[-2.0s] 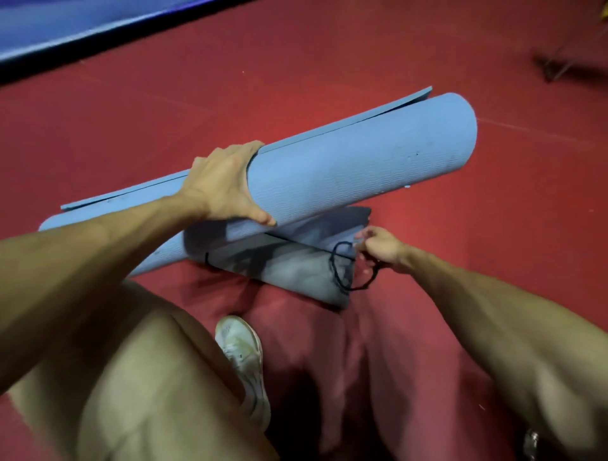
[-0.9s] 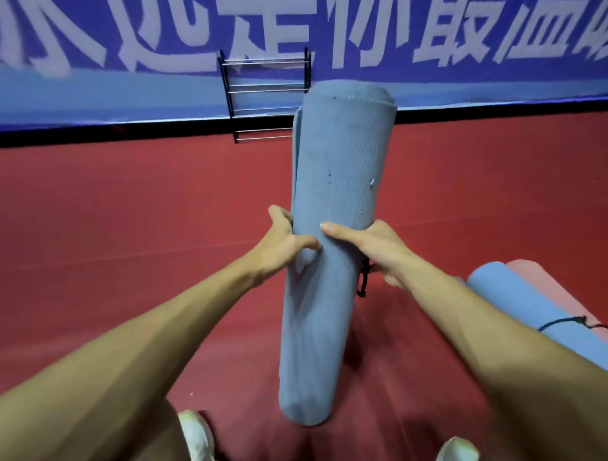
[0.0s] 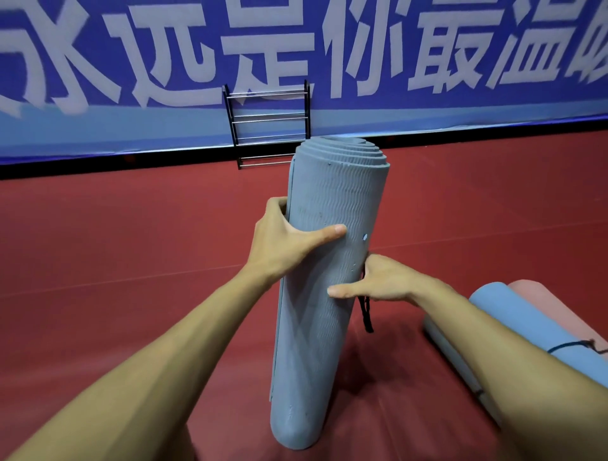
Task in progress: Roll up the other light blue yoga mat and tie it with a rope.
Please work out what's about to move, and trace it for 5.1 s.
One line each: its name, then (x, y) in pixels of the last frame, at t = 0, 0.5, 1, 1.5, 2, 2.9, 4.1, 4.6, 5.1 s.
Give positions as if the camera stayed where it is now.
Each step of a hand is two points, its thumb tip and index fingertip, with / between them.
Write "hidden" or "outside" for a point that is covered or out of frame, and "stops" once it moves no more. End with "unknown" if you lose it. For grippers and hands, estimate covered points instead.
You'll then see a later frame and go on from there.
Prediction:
light blue textured yoga mat: (320, 299) (307, 302) (315, 308) (321, 310) (316, 317) (282, 341) (300, 319) (308, 312) (312, 311)
black rope loop: (366, 306) (380, 232) (346, 195) (353, 190) (335, 198) (292, 249) (305, 232) (321, 220) (326, 240)
left hand: (344, 228)/(300, 200) (325, 230)/(304, 191) (358, 248)/(327, 185) (313, 205)/(319, 177) (267, 172)/(297, 198) (248, 200)/(235, 209) (268, 222)/(259, 223) (309, 186)/(296, 176) (328, 234)/(308, 203)
right hand: (329, 298)/(327, 277) (366, 195)/(381, 179) (324, 179)/(380, 119) (334, 183)/(378, 122) (381, 161)/(362, 134) (326, 211)/(314, 228) (313, 239)/(336, 192) (322, 205)/(355, 167) (323, 239)/(353, 209)

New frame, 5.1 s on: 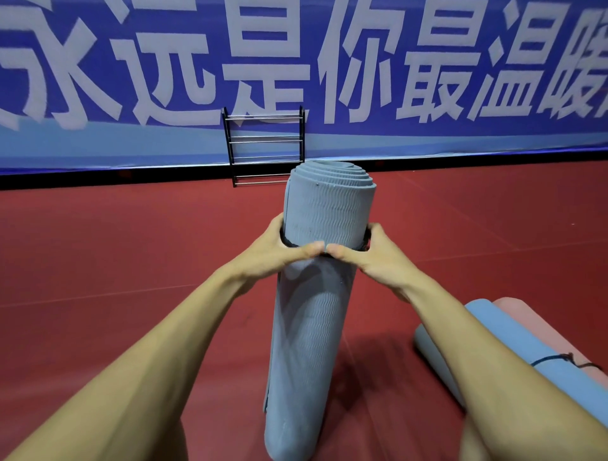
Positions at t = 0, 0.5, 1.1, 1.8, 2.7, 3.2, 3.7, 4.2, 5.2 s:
light blue textured yoga mat: (311, 318) (302, 316) (298, 316) (297, 311) (286, 295) (298, 296) (315, 298) (316, 296) (335, 339)
black rope loop: (325, 252) (310, 262) (298, 277) (295, 304) (285, 314) (304, 318) (303, 312) (316, 321) (321, 360)
left hand: (327, 245)/(307, 217) (308, 253)/(286, 225) (301, 252)/(288, 228) (293, 326)/(289, 287) (288, 328)/(266, 286) (301, 319)/(279, 276) (312, 328)/(301, 277) (320, 306)/(299, 265) (344, 201)/(319, 181)
right hand: (322, 250)/(349, 224) (314, 255)/(325, 238) (308, 245)/(324, 224) (307, 306)/(309, 265) (292, 314)/(322, 265) (310, 298)/(316, 279) (311, 325)/(322, 292) (313, 338)/(335, 284) (341, 253)/(376, 194)

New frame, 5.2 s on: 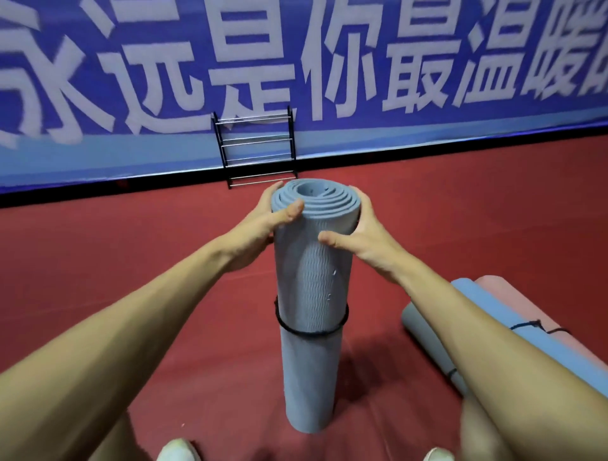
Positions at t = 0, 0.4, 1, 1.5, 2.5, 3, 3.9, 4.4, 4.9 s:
light blue textured yoga mat: (312, 314) (303, 298) (294, 328) (291, 305) (273, 124) outside outside outside outside
black rope loop: (312, 333) (312, 333) (312, 333) (301, 326) (293, 224) (161, 54) (189, 32) (197, 52) (195, 60)
left hand: (307, 201)/(294, 184) (281, 176)/(289, 189) (276, 202)/(293, 208) (281, 193)/(269, 185) (264, 60)/(257, 81) outside outside outside outside
right hand: (311, 243)/(343, 192) (312, 174)/(313, 173) (324, 193)/(315, 193) (293, 214)/(316, 193) (275, 66)/(298, 87) outside outside outside outside

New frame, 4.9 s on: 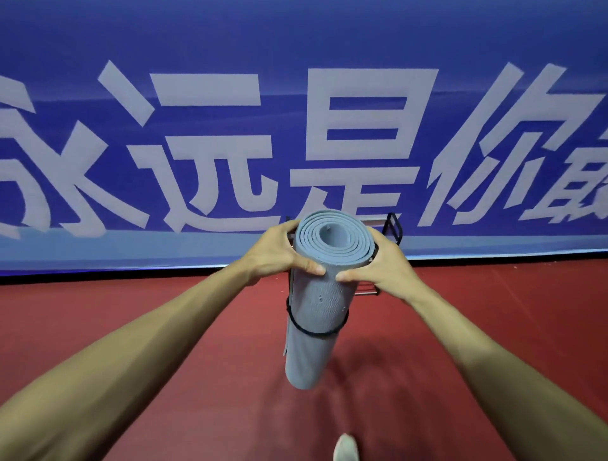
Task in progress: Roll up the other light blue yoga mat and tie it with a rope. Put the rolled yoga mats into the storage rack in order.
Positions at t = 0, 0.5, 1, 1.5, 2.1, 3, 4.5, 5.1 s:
light blue textured yoga mat: (318, 309) (360, 188) (336, 136) (313, 118) (317, 130) (311, 178) (305, 218) (308, 199)
black rope loop: (317, 333) (354, 222) (335, 166) (315, 147) (316, 160) (311, 211) hidden hidden
left hand: (324, 274)/(320, 227) (351, 172)/(347, 150) (336, 118)/(332, 101) (317, 104)/(312, 88) (315, 127)/(305, 113) (311, 187)/(300, 175) (299, 227)/(293, 213) (317, 189)/(320, 187)
right hand: (336, 280)/(346, 231) (361, 176)/(367, 147) (342, 126)/(350, 102) (322, 110)/(330, 91) (318, 133)/(322, 114) (315, 192)/(315, 173) (309, 227)/(316, 215) (332, 199)/(332, 198)

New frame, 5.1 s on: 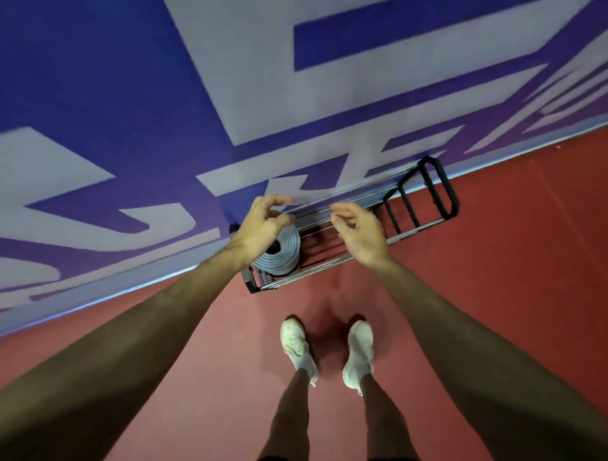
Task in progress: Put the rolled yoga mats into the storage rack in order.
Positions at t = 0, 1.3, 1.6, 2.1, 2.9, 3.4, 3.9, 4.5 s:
left hand: (291, 214)/(295, 199) outside outside outside outside outside outside outside
right hand: (333, 218)/(329, 210) outside outside outside outside outside outside outside

